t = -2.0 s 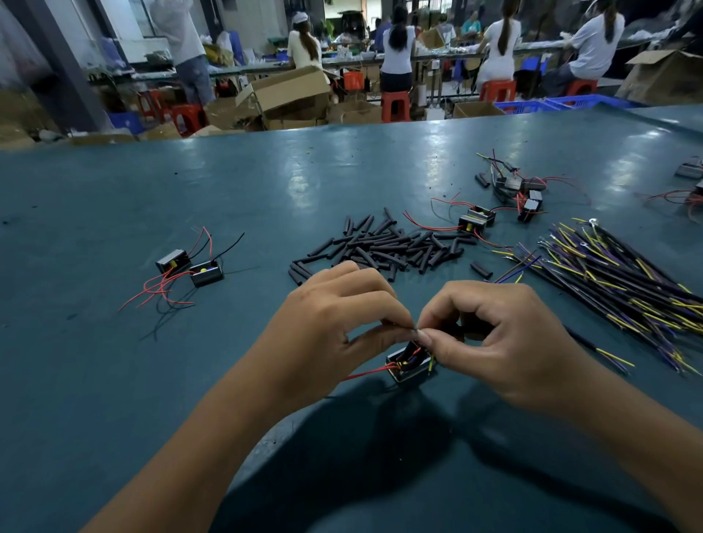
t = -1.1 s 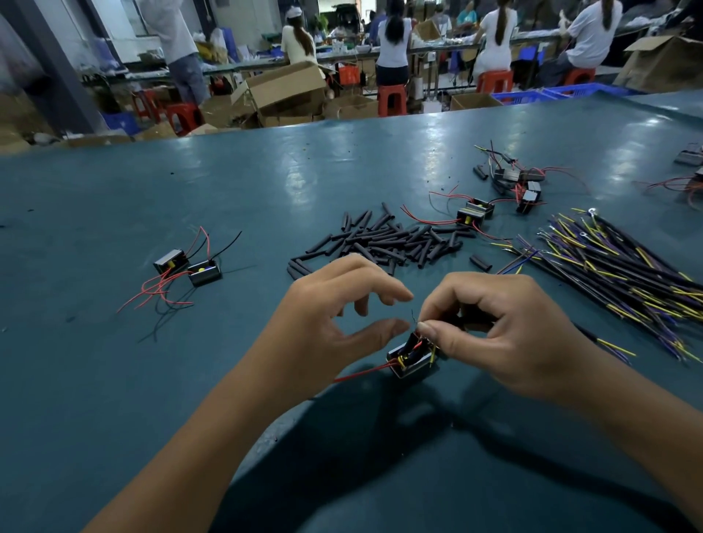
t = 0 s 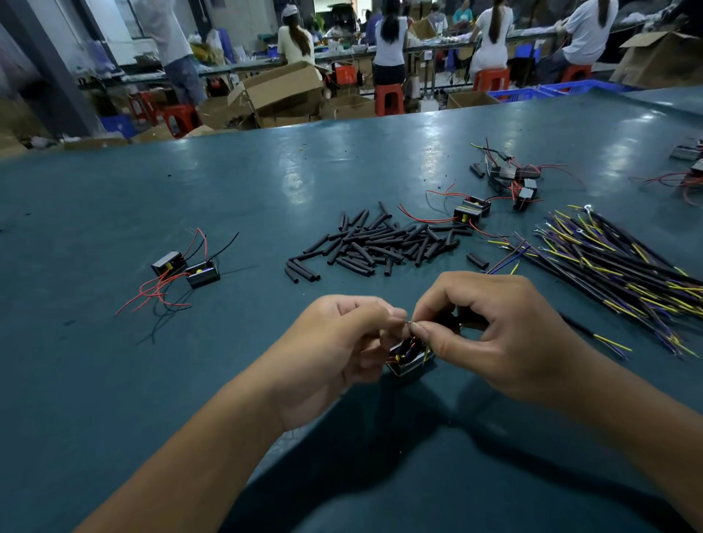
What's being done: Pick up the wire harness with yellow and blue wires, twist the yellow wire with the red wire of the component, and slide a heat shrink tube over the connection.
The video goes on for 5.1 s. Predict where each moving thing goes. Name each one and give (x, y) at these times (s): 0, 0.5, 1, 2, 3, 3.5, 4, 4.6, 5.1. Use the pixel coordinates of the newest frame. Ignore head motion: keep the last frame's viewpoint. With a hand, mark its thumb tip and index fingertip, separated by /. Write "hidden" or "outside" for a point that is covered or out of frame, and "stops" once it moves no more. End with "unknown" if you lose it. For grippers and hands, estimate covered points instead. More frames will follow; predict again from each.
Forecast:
left hand: (403, 323)/(406, 338) (405, 318)/(403, 312) (410, 328)/(407, 343) (410, 323)/(409, 340) (409, 321)/(413, 335) (400, 301)/(397, 305) (414, 323)/(409, 337) (418, 327)/(425, 337) (414, 326)/(417, 329)
right hand: (414, 326)/(419, 330) (417, 324)/(423, 328) (413, 332)/(419, 335) (419, 323)/(425, 329) (419, 323)/(428, 329) (422, 320)/(428, 325) (419, 322)/(428, 330) (433, 314)/(442, 321) (439, 317)/(433, 312)

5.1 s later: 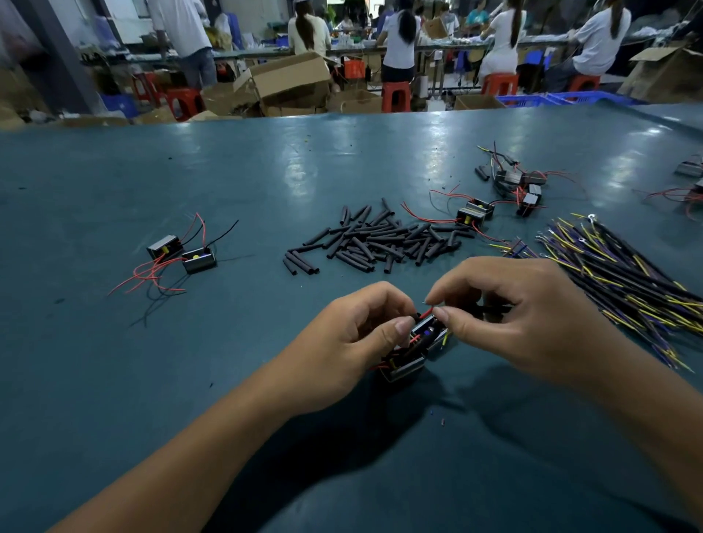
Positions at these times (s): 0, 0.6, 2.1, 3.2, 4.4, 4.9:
black component assembly with sleeved wire harness: (415, 345) (412, 343) (399, 340) (396, 313) stops
left hand: (412, 323)/(415, 326) (419, 319)/(418, 310) (419, 307)/(417, 310) (410, 314)/(409, 308) (417, 317)/(408, 314) (416, 310)/(411, 309)
right hand: (438, 315)/(433, 309) (438, 310)/(436, 309) (429, 311)/(448, 309) (425, 304)/(427, 295) (428, 315)/(427, 298) (439, 310)/(430, 304)

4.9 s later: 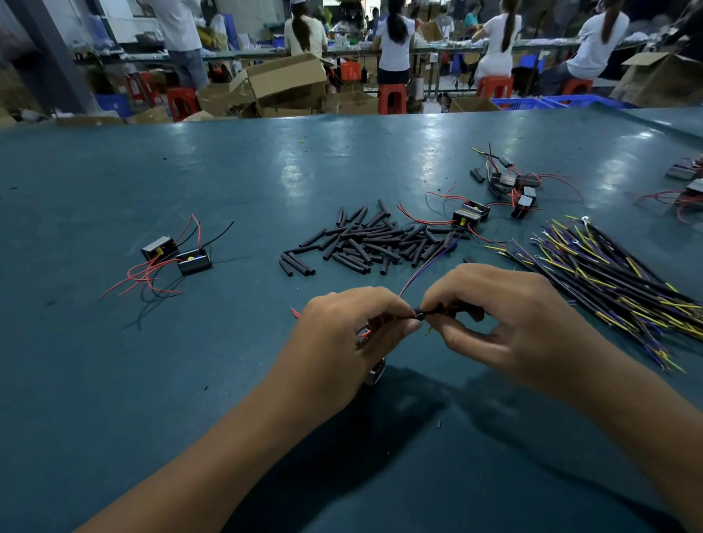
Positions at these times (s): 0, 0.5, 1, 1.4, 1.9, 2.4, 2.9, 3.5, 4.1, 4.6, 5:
black component assembly with sleeved wire harness: (395, 322) (397, 320) (396, 324) (396, 323) (401, 327) (407, 326) (392, 312) (387, 316) (403, 292) (397, 313) (401, 318)
left hand: (411, 317)/(407, 316) (414, 316)/(403, 321) (409, 327)/(398, 322) (407, 326)/(398, 322) (407, 326)/(399, 323) (413, 326)/(406, 320) (416, 321)/(412, 314) (416, 326)/(408, 292) (402, 298)/(397, 303) (413, 306)/(422, 273) (415, 311)/(424, 290)
right hand: (434, 317)/(425, 311) (432, 308)/(429, 311) (425, 312)/(426, 312) (426, 319)/(423, 312) (431, 318)/(429, 316) (434, 312)/(430, 315) (436, 311)/(437, 301) (436, 305)/(433, 294) (442, 279)/(446, 278) (413, 281)/(411, 299) (412, 286)/(415, 299)

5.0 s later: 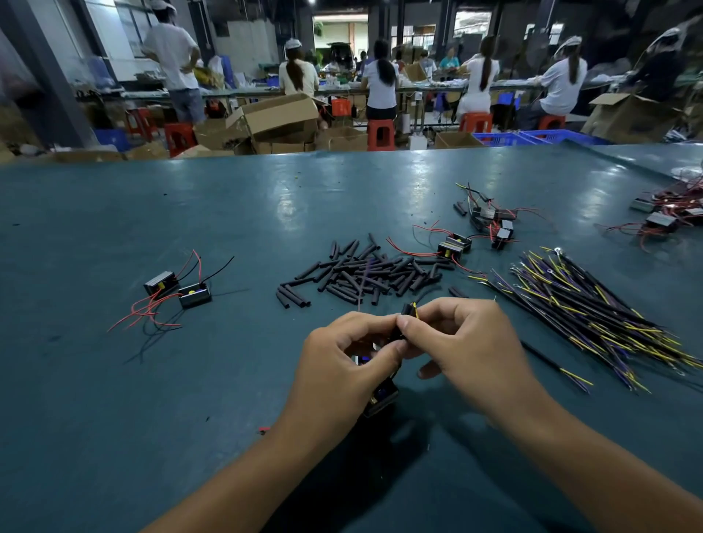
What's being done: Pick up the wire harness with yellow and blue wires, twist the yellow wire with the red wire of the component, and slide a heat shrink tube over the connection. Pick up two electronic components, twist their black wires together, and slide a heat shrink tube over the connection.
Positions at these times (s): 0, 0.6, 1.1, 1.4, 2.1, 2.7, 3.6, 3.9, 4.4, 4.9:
black component assembly with sleeved wire harness: (384, 352) (472, 230) (485, 186) (502, 224) stops
small black component with red and black wires: (161, 285) (161, 285) (161, 285) (161, 285) (161, 285) (164, 287) (310, 329) (304, 341) (292, 377) (298, 373)
small black component with red and black wires: (194, 296) (194, 296) (194, 296) (194, 296) (194, 296) (191, 299) (352, 328) (387, 320) (399, 352) (399, 346)
left hand: (401, 342)/(408, 323) (362, 321)/(374, 318) (374, 331)/(382, 332) (375, 336)/(383, 339) (357, 329)/(360, 333) (168, 285)/(160, 279) (311, 314)/(315, 316) (306, 324)/(310, 332) (302, 350)/(297, 349) (322, 347)/(320, 348)
right hand: (398, 320)/(401, 331) (483, 175)/(484, 183) (501, 140)/(502, 143) (499, 195)/(506, 199) (481, 198)/(494, 180) (343, 349)/(338, 336) (353, 337)/(340, 316) (372, 320)/(369, 317) (405, 363)/(404, 348) (368, 333)/(367, 322)

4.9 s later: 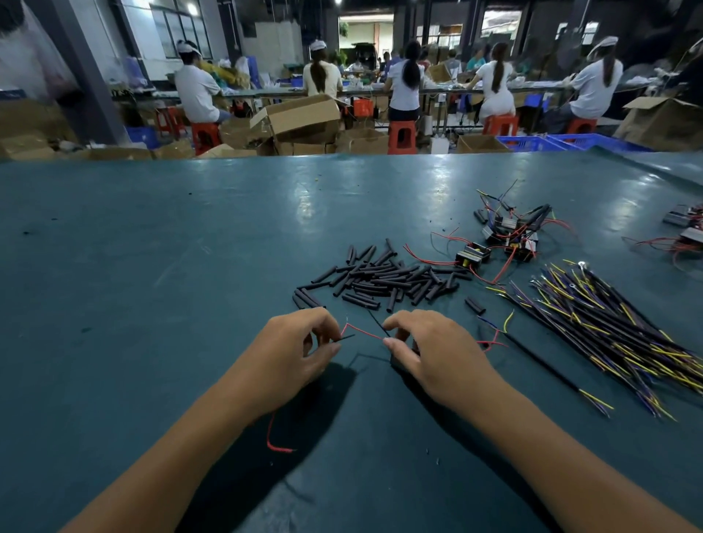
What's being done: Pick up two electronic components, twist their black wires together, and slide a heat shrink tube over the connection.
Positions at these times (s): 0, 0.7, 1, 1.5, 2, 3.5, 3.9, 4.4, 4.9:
small black component with red and black wires: (313, 372) (322, 363) (318, 369) (305, 372) (309, 372) (316, 387) stops
small black component with red and black wires: (413, 349) (411, 359) (408, 349) (409, 362) (402, 375) hidden hidden hidden hidden
left hand: (337, 346)/(335, 347) (342, 339)/(340, 348) (344, 342)/(342, 351) (305, 331)/(304, 343) (330, 328)/(329, 338) (358, 349)/(356, 349) (356, 352)/(351, 355) (352, 363)/(358, 359) (355, 358)/(355, 362)
right hand: (383, 335)/(382, 324) (416, 308)/(407, 309) (382, 339)/(382, 324) (389, 340)/(394, 342) (380, 343)/(379, 348) (362, 353)/(363, 362) (368, 358)/(374, 368) (370, 355)/(372, 364) (368, 350)/(367, 358)

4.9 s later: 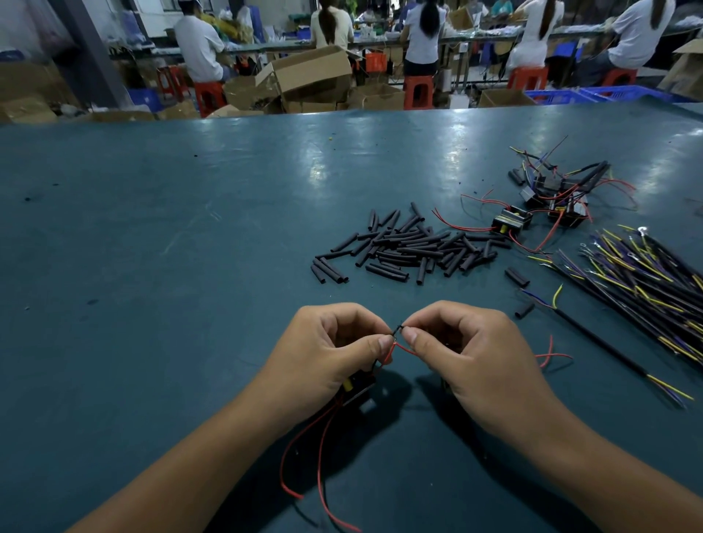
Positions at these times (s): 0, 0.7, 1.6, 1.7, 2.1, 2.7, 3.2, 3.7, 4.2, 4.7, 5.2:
small black component with red and black wires: (355, 385) (356, 385) hidden hidden hidden (356, 374) (364, 382) (366, 381) (370, 387) (376, 394) (376, 398)
left hand: (390, 340)/(389, 345) (390, 339)/(391, 342) (393, 340)/(398, 348) (394, 339)/(397, 345) (395, 328)/(386, 336) (382, 332)/(392, 321) (397, 329)/(389, 333) (391, 338)/(398, 328) (404, 340)/(398, 344) (403, 339)/(402, 329) (404, 330)/(395, 334)
right hand: (404, 332)/(405, 342) (402, 331)/(400, 341) (399, 335)/(404, 345) (398, 333)/(403, 344) (396, 342)/(402, 351) (398, 342)/(409, 352) (404, 349)/(409, 355) (408, 348)/(416, 354) (411, 353)/(419, 356) (411, 353)/(420, 360) (410, 353)/(419, 362)

